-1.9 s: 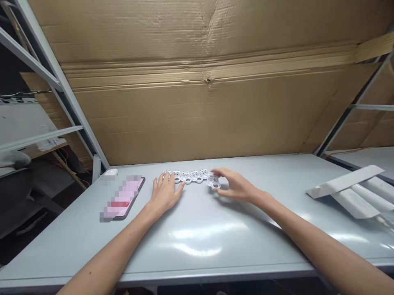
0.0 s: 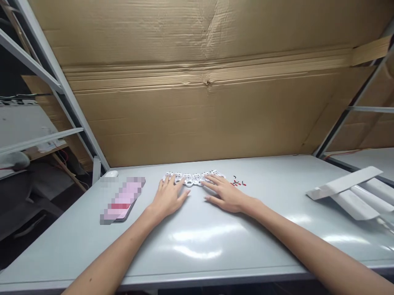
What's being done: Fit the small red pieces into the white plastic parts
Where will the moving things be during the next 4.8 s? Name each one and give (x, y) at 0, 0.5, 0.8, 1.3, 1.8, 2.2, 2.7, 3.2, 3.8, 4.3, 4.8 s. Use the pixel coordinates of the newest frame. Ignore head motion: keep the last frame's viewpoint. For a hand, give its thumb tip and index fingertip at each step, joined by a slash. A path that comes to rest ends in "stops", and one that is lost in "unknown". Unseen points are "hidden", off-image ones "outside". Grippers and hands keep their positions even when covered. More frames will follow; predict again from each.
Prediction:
left hand: (188, 190)/(185, 181) (193, 192)/(189, 181) (194, 190)/(188, 179) (194, 190)/(188, 179) (198, 200)/(197, 195) (199, 204)/(199, 195) (200, 204)/(200, 195) (200, 205)/(199, 197) (179, 182)/(180, 173) (170, 180)/(172, 175) (166, 187)/(169, 175)
right hand: (205, 198)/(200, 183) (204, 197)/(200, 182) (204, 193)/(201, 178) (205, 192)/(203, 177) (206, 206)/(199, 197) (206, 206)/(201, 193) (207, 207)/(202, 192) (207, 208)/(202, 192) (214, 198)/(208, 192) (232, 182)/(234, 185) (232, 182)/(233, 185)

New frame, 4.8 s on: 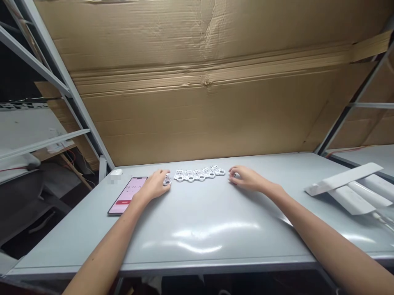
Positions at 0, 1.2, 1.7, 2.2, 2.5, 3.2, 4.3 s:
white plastic part: (166, 179) (196, 191) (201, 191) (204, 193) (204, 194) (199, 193) (166, 179)
small red piece: hidden (212, 180) (208, 184) (205, 189) (204, 191) hidden hidden
left hand: (167, 184)/(170, 173) (200, 202)/(197, 186) (198, 198)/(197, 188) (202, 200)/(202, 190) (203, 201)/(202, 192) (198, 199)/(197, 191) (167, 184)/(165, 180)
right hand: (231, 179)/(232, 182) (214, 176)/(212, 176) (208, 185)/(206, 186) (207, 189)/(205, 193) (206, 191)/(205, 196) (209, 199)/(200, 194) (207, 196)/(201, 191)

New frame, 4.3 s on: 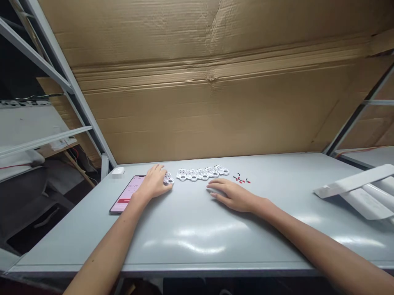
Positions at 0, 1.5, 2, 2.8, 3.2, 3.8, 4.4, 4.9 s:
white plastic part: (182, 175) (183, 178) (184, 184) (200, 192) (202, 194) (206, 197) (204, 197) (189, 188)
small red piece: hidden hidden (212, 175) (215, 178) (210, 186) (207, 192) (206, 193) hidden
left hand: (170, 183)/(167, 179) (186, 184)/(188, 174) (188, 189)/(190, 180) (202, 200)/(201, 189) (204, 203)/(203, 189) (206, 203)/(208, 193) (206, 205)/(205, 194) (194, 195)/(191, 183)
right hand: (211, 195)/(204, 190) (234, 175)/(232, 177) (214, 175)/(211, 174) (215, 178)/(214, 183) (212, 186)/(210, 189) (207, 195)/(206, 196) (210, 198)/(204, 200) (208, 199)/(200, 193)

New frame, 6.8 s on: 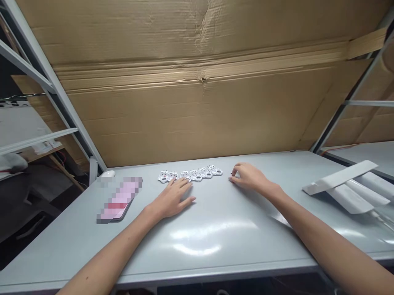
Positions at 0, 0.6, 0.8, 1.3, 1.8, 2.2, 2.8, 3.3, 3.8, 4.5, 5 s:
white plastic part: (185, 175) (189, 186) (190, 186) (195, 192) (195, 190) (195, 190) (201, 195) (202, 195) (194, 191) (188, 184) (185, 176)
small red piece: hidden (225, 170) (212, 171) (206, 181) (204, 182) (206, 181) (202, 189) (202, 191) hidden hidden hidden
right hand: (233, 178)/(234, 180) (225, 172)/(226, 176) (215, 167)/(215, 173) (211, 176)/(210, 179) (207, 182)/(203, 181) (211, 183)/(203, 182) (206, 190)/(200, 194) (206, 194)/(202, 199) (205, 205)/(192, 192) (204, 206)/(198, 195) (204, 206)/(199, 196)

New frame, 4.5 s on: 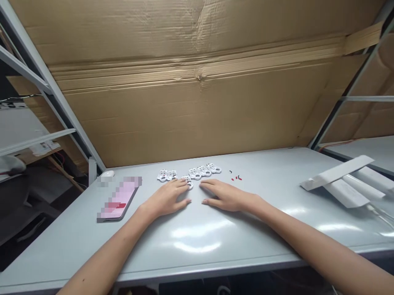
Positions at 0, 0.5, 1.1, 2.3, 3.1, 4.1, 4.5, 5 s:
white plastic part: (187, 183) (184, 175) stops
white plastic part: (195, 173) (195, 173) (195, 173) (196, 187) (197, 186) (199, 187) (202, 190) (199, 187)
small red piece: hidden hidden hidden (220, 166) (203, 176) (203, 183) (203, 186) hidden
left hand: (191, 201)/(194, 189) (191, 196)/(190, 181) (191, 197)/(192, 190) (193, 202)/(196, 191) (194, 202)/(197, 191) (196, 203)/(204, 195) (198, 207)/(208, 201) (196, 202)/(203, 193)
right hand: (203, 204)/(197, 193) (203, 204)/(198, 194) (198, 199)/(194, 184) (222, 171)/(222, 174) (207, 174)/(204, 175) unknown

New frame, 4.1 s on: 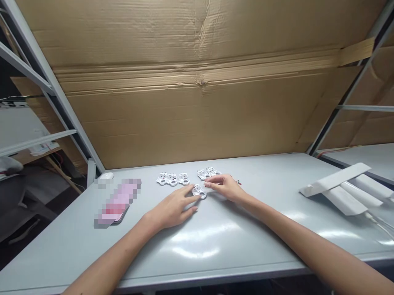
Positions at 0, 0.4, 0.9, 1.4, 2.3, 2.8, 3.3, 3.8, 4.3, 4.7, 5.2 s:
white plastic part: (199, 191) (202, 194) (199, 191) (197, 186) (192, 178) stops
white plastic part: (203, 174) (203, 174) (203, 174) (203, 174) (203, 175) (207, 183) (204, 188) (198, 194) stops
small red piece: hidden hidden hidden hidden hidden hidden hidden hidden (236, 180) (224, 175) (205, 184)
left hand: (196, 208)/(204, 199) (198, 212)/(208, 205) (196, 206)/(203, 197) (200, 210)/(204, 192) (198, 201)/(197, 188) (196, 206)/(198, 199) (192, 202)/(194, 197) (191, 199)/(195, 191) (191, 201)/(197, 193) (191, 202)/(196, 194) (194, 204)/(198, 196)

